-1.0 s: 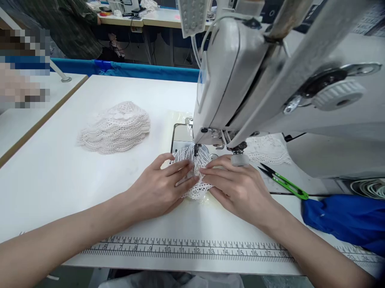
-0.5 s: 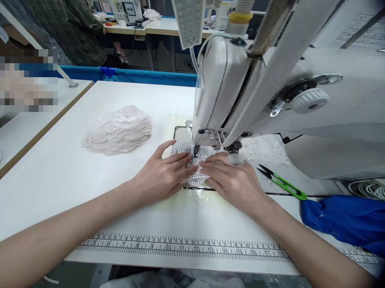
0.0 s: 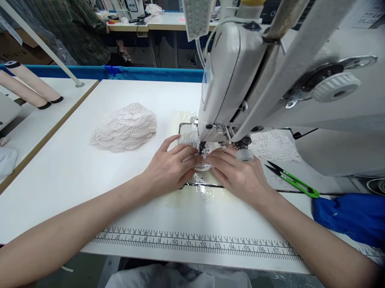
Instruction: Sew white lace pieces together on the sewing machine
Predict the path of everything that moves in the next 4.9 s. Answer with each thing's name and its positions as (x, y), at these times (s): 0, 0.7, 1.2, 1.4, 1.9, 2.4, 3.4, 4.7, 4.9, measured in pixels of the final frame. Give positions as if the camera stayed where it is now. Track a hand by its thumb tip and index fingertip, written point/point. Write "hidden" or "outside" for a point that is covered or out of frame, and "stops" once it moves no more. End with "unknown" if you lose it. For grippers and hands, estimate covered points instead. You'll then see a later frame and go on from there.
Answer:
white lace piece: (199, 154) (199, 155) (204, 154) (204, 155) (203, 157) (199, 154) (196, 145) (194, 141) (193, 140)
left hand: (194, 165)/(204, 159) (198, 160)/(204, 157) (202, 157)/(200, 157) (198, 159)/(199, 158) (199, 165)/(203, 164) (198, 177)/(208, 167) (198, 170)/(206, 158) (199, 170)/(204, 155) (199, 169)/(203, 154)
right hand: (214, 161)/(206, 159) (211, 157)/(207, 157) (215, 153)/(211, 157) (215, 153)/(210, 156) (211, 160)/(208, 162) (213, 169)/(207, 169) (211, 163)/(207, 158) (209, 163)/(207, 154) (209, 163)/(207, 153)

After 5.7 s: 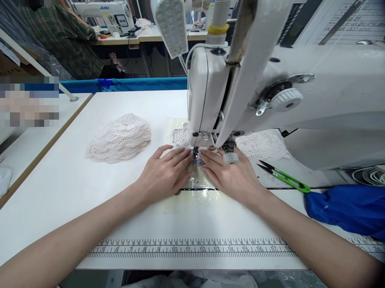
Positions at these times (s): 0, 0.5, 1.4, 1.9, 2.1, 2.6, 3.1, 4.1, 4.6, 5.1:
white lace piece: (187, 142) (193, 176) (200, 177) (200, 175) (201, 174) (200, 167) (198, 167) (197, 166) (197, 160) (195, 158)
left hand: (191, 170)/(195, 156) (185, 167)/(191, 163) (198, 178)/(199, 163) (198, 180)/(199, 163) (198, 180)/(199, 162) (191, 181)/(195, 177) (189, 181)/(196, 169) (188, 173)/(197, 163) (188, 173)/(197, 167) (190, 174)/(195, 167)
right hand: (203, 166)/(202, 160) (211, 169)/(198, 167) (210, 166)/(202, 153) (208, 166)/(202, 155) (208, 166)/(202, 158) (199, 194)/(201, 169) (209, 179)/(200, 180) (211, 171)/(200, 174) (207, 174)/(198, 173) (209, 171)/(199, 170)

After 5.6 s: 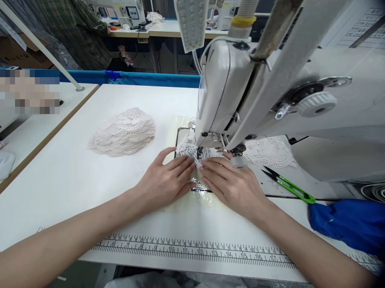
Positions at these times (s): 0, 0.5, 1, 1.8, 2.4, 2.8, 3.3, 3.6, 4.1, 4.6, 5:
white lace piece: (197, 155) (193, 148) (192, 142) (189, 192) (191, 187) (189, 187) (187, 183) (189, 183) (189, 186) (185, 208) (195, 173)
left hand: (195, 180)/(199, 166) (197, 173)/(199, 158) (194, 167)/(196, 150) (190, 176)/(183, 179) (181, 184)/(196, 180) (180, 173)/(188, 177) (192, 179)/(184, 184) (191, 178)/(180, 187) (190, 181)/(186, 187) (191, 195)/(196, 198) (192, 182)/(198, 171)
right hand: (206, 175)/(201, 170) (206, 170)/(201, 163) (210, 167)/(208, 160) (199, 182)/(199, 171) (197, 191)/(198, 182) (201, 180)/(203, 176) (202, 180)/(202, 181) (205, 181)/(201, 179) (207, 185)/(202, 187) (207, 195)/(202, 198) (204, 170)/(202, 175)

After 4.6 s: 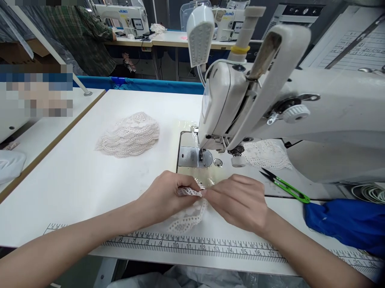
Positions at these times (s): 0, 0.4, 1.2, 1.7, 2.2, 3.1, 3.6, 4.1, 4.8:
white lace piece: (190, 205) (198, 174) (197, 171) (198, 169) (197, 168) (194, 165) (196, 163) (195, 168) (192, 158)
left hand: (195, 193)/(200, 196) (195, 181)/(201, 171) (201, 177)/(205, 167) (201, 176)/(206, 167) (201, 175)/(206, 165) (183, 159)/(193, 163) (199, 161)/(199, 167) (195, 177)/(203, 171) (195, 171)/(204, 164)
right hand: (210, 192)/(206, 195) (206, 171)/(204, 176) (216, 173)/(206, 167) (216, 172)/(206, 164) (217, 171)/(207, 164) (210, 167)/(205, 168) (210, 164)/(207, 164) (210, 173)/(207, 176) (210, 169)/(205, 169)

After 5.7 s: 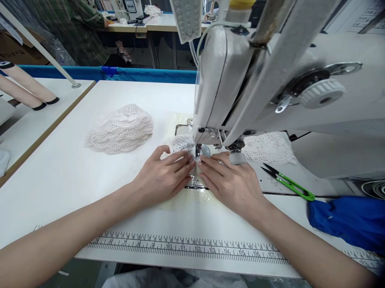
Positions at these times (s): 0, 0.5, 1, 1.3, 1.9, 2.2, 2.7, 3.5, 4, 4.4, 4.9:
white lace piece: (185, 150) (185, 145) (186, 142) (185, 141) (186, 140) (186, 150) (210, 159) (208, 163) (208, 162) (209, 157) (209, 157)
left hand: (190, 173)/(199, 164) (191, 170)/(200, 161) (191, 169)/(199, 157) (192, 169)/(197, 155) (192, 169)/(197, 155) (190, 166)/(192, 151) (184, 165)/(195, 162) (186, 166)/(198, 164) (186, 167)/(198, 165) (188, 167)/(196, 166) (189, 169)/(195, 167)
right hand: (203, 170)/(201, 164) (203, 168)/(201, 162) (202, 167)/(201, 159) (202, 166)/(201, 158) (203, 166)/(202, 158) (203, 169)/(198, 167) (205, 176)/(196, 174) (208, 169)/(205, 161) (206, 168)/(206, 165) (205, 176)/(202, 170) (205, 176)/(203, 172)

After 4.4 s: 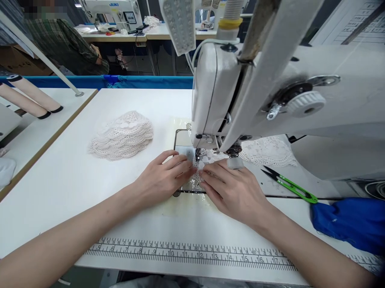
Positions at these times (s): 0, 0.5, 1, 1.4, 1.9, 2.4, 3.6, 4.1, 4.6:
white lace piece: (209, 162) (208, 161) (208, 160) (208, 159) (207, 157) (207, 154) (205, 192) (169, 196) (81, 128)
left hand: (188, 172)/(196, 171) (189, 173)/(195, 172) (189, 170)/(194, 168) (186, 170)/(195, 167) (186, 166)/(194, 164) (184, 163)/(193, 157) (192, 186)/(194, 181) (165, 198)/(184, 171) (59, 116)/(64, 114)
right hand: (205, 180)/(202, 174) (205, 180)/(203, 176) (203, 178)/(203, 170) (203, 178)/(202, 171) (203, 178)/(202, 171) (203, 175)/(201, 165) (203, 188)/(204, 187) (181, 192)/(182, 200) (99, 130)/(106, 130)

